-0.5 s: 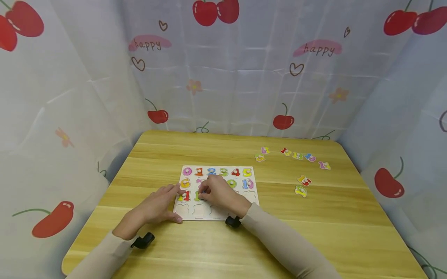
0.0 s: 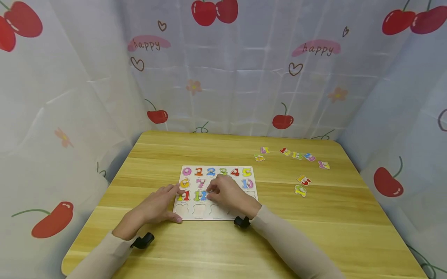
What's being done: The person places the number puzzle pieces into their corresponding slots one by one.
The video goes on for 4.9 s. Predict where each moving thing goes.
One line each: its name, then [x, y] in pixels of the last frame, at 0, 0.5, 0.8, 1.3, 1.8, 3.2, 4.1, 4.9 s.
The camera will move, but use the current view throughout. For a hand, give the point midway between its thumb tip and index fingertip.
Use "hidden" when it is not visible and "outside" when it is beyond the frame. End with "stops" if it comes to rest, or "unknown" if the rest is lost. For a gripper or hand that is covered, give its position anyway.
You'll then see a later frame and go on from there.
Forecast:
yellow and green number 13 piece: [298, 156] [298, 156] [298, 156] [298, 156] [298, 156] [291, 157] [259, 166] [220, 189]
right hand: [209, 195] [229, 183] [247, 170] [278, 154] [292, 153] [295, 157] [261, 167] [222, 190]

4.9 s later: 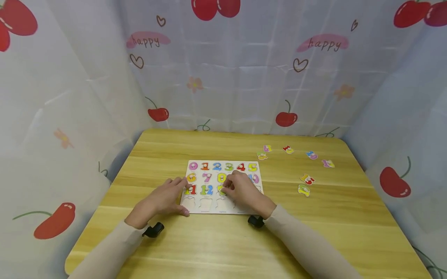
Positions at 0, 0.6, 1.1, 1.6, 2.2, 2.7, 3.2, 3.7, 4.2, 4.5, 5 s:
pink and yellow number 14 piece: [328, 164] [328, 164] [328, 164] [328, 164] [328, 164] [326, 163] [320, 166] [317, 167] [314, 167] [308, 163] [286, 161]
right hand: [224, 190] [223, 190] [224, 190] [241, 186] [284, 167] [315, 160] [322, 165] [319, 168] [316, 169] [309, 165] [286, 163]

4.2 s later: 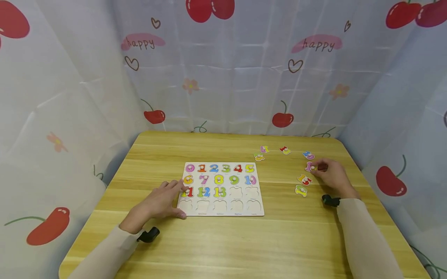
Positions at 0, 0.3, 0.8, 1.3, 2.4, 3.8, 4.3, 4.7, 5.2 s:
pink and yellow number 14 piece: [311, 167] [304, 163] [283, 161] [262, 167] [235, 192] stops
yellow and red number 15 piece: [305, 180] [305, 180] [305, 180] [305, 180] [305, 180] [305, 180] [304, 179] [302, 178] [295, 177]
right hand: [313, 169] [306, 165] [283, 164] [263, 171] [237, 193] [273, 181] [308, 181] [305, 180] [299, 179]

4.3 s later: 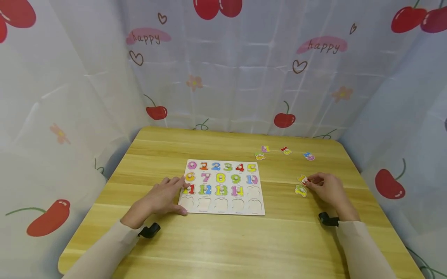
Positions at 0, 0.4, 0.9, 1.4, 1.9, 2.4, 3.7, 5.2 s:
yellow and red number 15 piece: [305, 180] [303, 179] [296, 178] [271, 184] [254, 192] stops
right hand: [309, 181] [306, 180] [299, 179] [275, 186] [259, 194] [256, 193] [264, 163] [262, 158]

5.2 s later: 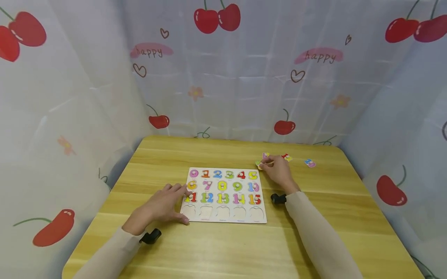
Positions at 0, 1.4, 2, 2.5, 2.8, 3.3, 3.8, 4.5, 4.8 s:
green and orange number 16 piece: [260, 165] [190, 210] stops
yellow and pink number 17 piece: [265, 156] [265, 156] [265, 156] [265, 156] [265, 156] [266, 158] [265, 162] stops
right hand: [263, 164] [192, 210] [193, 210] [221, 185] [242, 169] [262, 159] [267, 161] stops

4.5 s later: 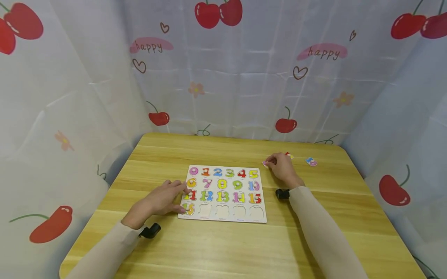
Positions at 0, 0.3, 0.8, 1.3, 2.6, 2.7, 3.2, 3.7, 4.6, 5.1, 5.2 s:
yellow and pink number 17 piece: [266, 164] [266, 163] [257, 162] [228, 181] [204, 209] stops
right hand: [268, 162] [269, 162] [258, 162] [230, 182] [205, 210] [205, 210] [217, 204] [249, 174] [285, 154] [286, 160] [286, 160]

